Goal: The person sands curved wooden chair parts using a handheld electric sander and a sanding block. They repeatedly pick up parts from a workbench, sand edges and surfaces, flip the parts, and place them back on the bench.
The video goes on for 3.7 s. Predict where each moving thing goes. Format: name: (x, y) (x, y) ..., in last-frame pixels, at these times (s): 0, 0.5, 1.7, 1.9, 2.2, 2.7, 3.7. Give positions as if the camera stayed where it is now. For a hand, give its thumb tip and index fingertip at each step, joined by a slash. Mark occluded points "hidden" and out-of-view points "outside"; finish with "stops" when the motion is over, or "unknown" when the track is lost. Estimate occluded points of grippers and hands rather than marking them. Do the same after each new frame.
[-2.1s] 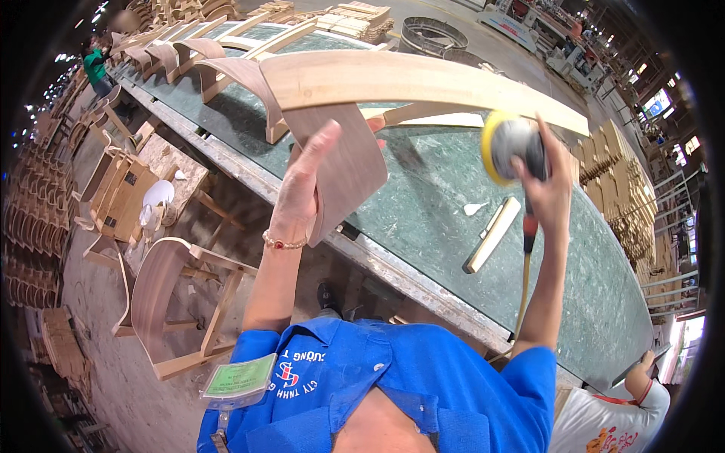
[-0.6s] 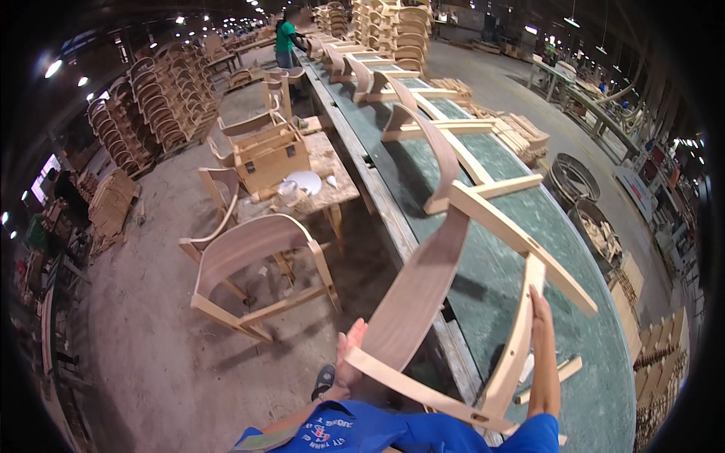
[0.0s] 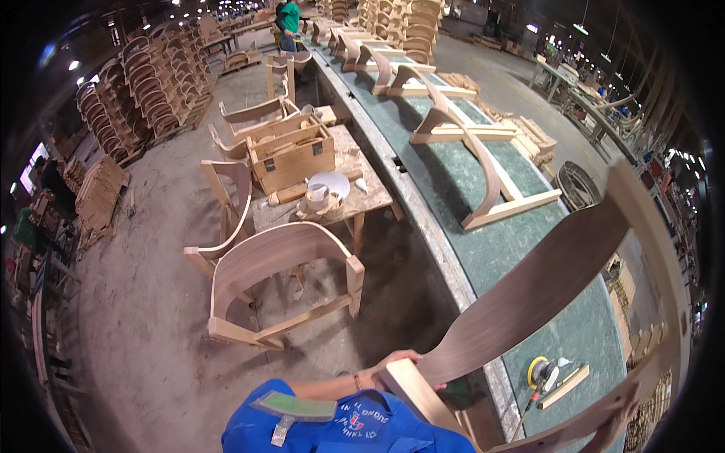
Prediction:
wooden chair frame with curved backrest: (530, 292) (545, 337) (459, 395) (447, 392) (450, 391) (450, 389) (449, 382)
left hand: (421, 358)/(440, 375) (415, 335)/(426, 342) (373, 354)/(390, 339) (369, 346)/(386, 333) (380, 345)/(392, 335) (370, 334)/(366, 335) (370, 335)/(365, 335)

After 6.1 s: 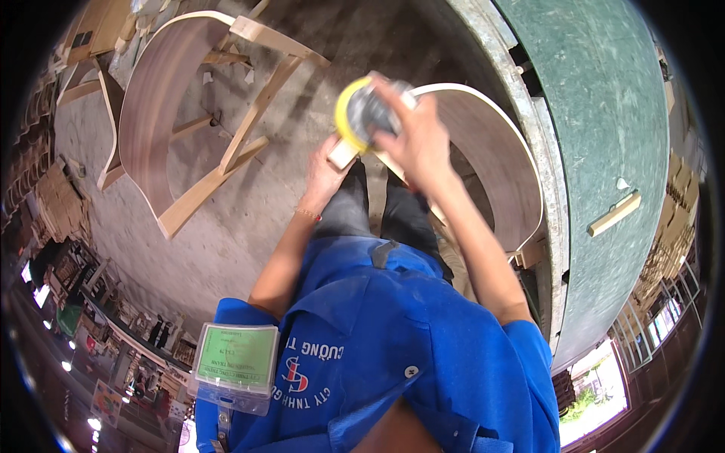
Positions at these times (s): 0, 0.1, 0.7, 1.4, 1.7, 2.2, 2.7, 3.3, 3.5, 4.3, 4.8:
wooden chair frame with curved backrest: (489, 142) (491, 134) (498, 136) (494, 135) (493, 136) (492, 128) (493, 126) (497, 137) (497, 132) (495, 129) (502, 130)
orbital sander with yellow pad: (372, 113) (347, 165) (386, 103) (379, 92) (370, 97) (354, 130) (357, 132) (385, 93) (392, 71) (429, 184) (459, 158)
left hand: (356, 158)/(348, 130) (342, 148)/(348, 128) (358, 153)/(351, 131) (355, 149)/(348, 125) (356, 150)/(348, 123) (358, 144)/(348, 124) (346, 144)/(343, 125) (351, 145)/(345, 115) (356, 143)/(348, 114) (319, 117)/(320, 105) (346, 138)/(339, 108)
right hand: (381, 138)/(375, 86) (359, 188)/(338, 138) (389, 132)/(381, 76) (383, 113)/(377, 60) (379, 116)/(371, 62) (367, 156)/(353, 100) (368, 165)/(348, 111) (393, 114)/(381, 59) (393, 99)/(383, 47) (430, 203)/(432, 146) (457, 180)/(484, 137)

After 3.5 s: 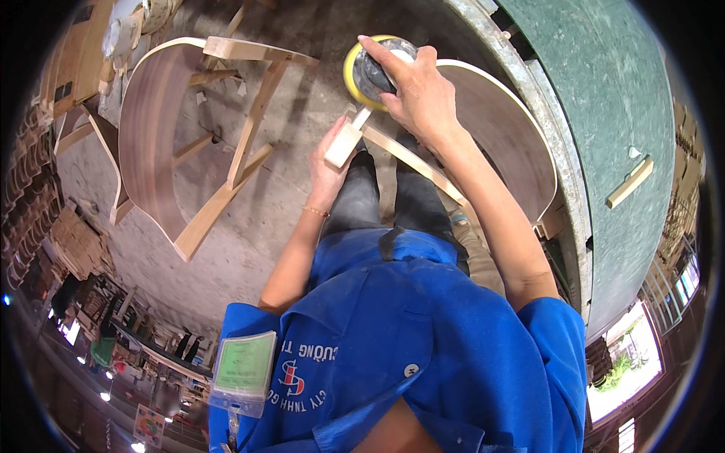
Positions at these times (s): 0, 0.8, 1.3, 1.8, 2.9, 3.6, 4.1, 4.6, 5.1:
wooden chair frame with curved backrest: (501, 119) (499, 116) (504, 115) (497, 116) (487, 118) (503, 138) (482, 137) stops
orbital sander with yellow pad: (381, 71) (440, 183) (470, 153) (368, 103) (362, 146) (527, 271) (602, 158) (605, 142) (605, 142)
pale wooden stick: (630, 182) (630, 182) (630, 182) (630, 182) (630, 182) (630, 182) (630, 182) (624, 193) (625, 108)
chisel with taped handle: hidden hidden hidden hidden hidden hidden (634, 184) (634, 184) (642, 148)
small white glue bottle: (634, 152) (634, 152) (634, 152) (634, 152) (634, 152) (634, 152) (634, 152) (634, 152) (619, 100)
left hand: (358, 147)/(345, 120) (316, 128)/(315, 114) (346, 147)/(334, 115) (340, 159)/(328, 127) (324, 160)/(322, 137) (345, 133)/(335, 119) (358, 98)/(344, 67) (462, 105)/(462, 82) (543, 113)/(559, 102)
right hand: (387, 100)/(366, 48) (442, 201)/(435, 144) (466, 174)/(488, 128) (368, 117)/(354, 66) (358, 169)/(348, 118) (519, 273)/(547, 265) (589, 158)/(617, 155) (625, 187)/(621, 194) (621, 104)/(631, 111)

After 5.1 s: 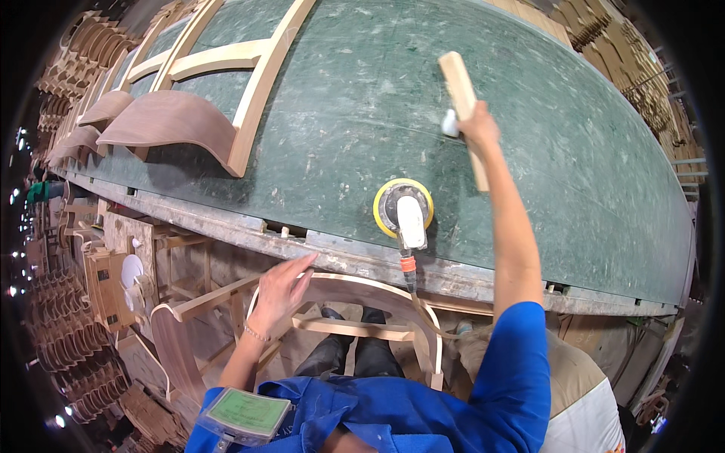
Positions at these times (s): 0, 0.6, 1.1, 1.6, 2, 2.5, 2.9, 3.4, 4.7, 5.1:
pale wooden stick: (468, 117) (326, 126) (302, 244) (285, 353) (369, 369) (362, 370) (333, 364) (243, 354) (228, 351) (338, 376)
chisel with taped handle: (489, 143) (300, 125) (308, 251) (200, 308) (223, 311) (229, 315) (231, 314) (232, 315) (193, 337) (251, 340)
small white glue bottle: (451, 122) (343, 157) (321, 140) hidden hidden hidden hidden hidden hidden hidden
left hand: (307, 273)/(312, 253) (308, 144)/(323, 139) (307, 258)/(333, 252) (217, 317)/(221, 301) (237, 331)/(245, 319) (239, 334)/(249, 326) (241, 335)/(251, 327) (242, 334)/(251, 328) (209, 345)/(209, 330) (272, 354)/(274, 335)
right hand: (455, 124)/(475, 110) (327, 142)/(332, 113) (318, 219)/(311, 194) (311, 347)/(307, 310) (373, 379)/(375, 354) (361, 381)/(372, 351) (325, 383)/(356, 343) (251, 364)/(266, 322) (248, 358)/(252, 336) (341, 379)/(356, 359)

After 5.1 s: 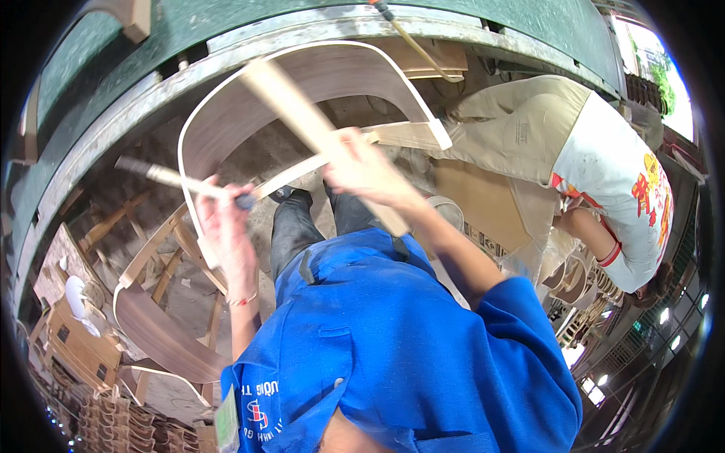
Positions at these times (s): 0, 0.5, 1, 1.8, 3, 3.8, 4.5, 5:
wooden chair frame with curved backrest: (289, 77) (289, 77) (289, 77) (289, 77) (289, 77) (289, 77) (258, 111) hidden
pale wooden stick: (323, 138) (573, 133) (566, 124) (499, 76) (390, 181) outside outside outside
chisel with taped handle: (185, 182) (404, 74) (414, 74) (420, 81) (124, 186) (94, 106) (107, 47) (107, 47)
left hand: (226, 196)/(217, 178) (426, 104)/(426, 93) (431, 110)/(432, 100) (431, 113)/(431, 105) (148, 187)/(137, 173) (97, 101)/(98, 98) (195, 214)/(203, 220) unknown
right hand: (329, 175)/(331, 146) (558, 153)/(554, 138) (554, 175)/(552, 150) (540, 118)/(533, 71) (413, 189)/(416, 164) outside (408, 102)/(405, 112) (693, 312)/(674, 289)

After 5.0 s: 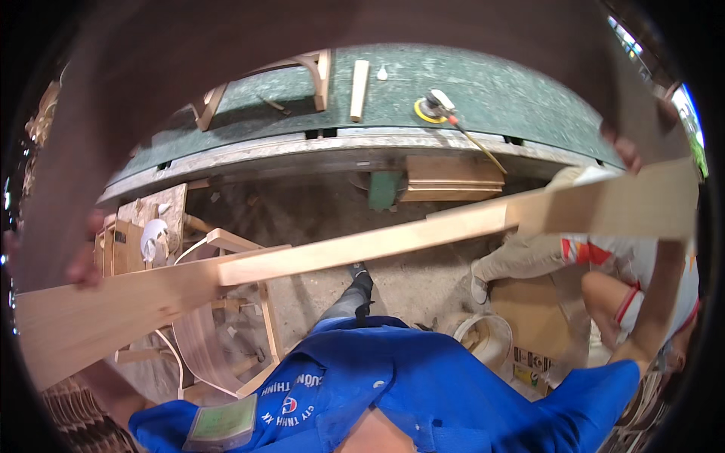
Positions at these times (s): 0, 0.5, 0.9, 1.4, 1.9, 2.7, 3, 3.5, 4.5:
wooden chair frame with curved backrest: (351, 23) (467, 25) outside (587, 50) (541, 69) stops
wooden chair frame with curved backrest: (266, 66) (266, 66) (266, 66) (266, 66) (266, 66) (264, 60) (219, 72) (219, 70) (225, 75)
orbital sander with yellow pad: (434, 108) (434, 108) (434, 108) (434, 108) (434, 108) (430, 84) (313, 12) (279, 28) (293, 28)
left hand: (94, 219)/(133, 198) (156, 29)/(195, 18) (382, 5)/(390, 4) (527, 44)/(518, 20) (504, 26)/(498, 16) (309, 40)/(321, 48) (198, 36)/(231, 17) (204, 31)/(232, 19) (217, 31)/(245, 18)

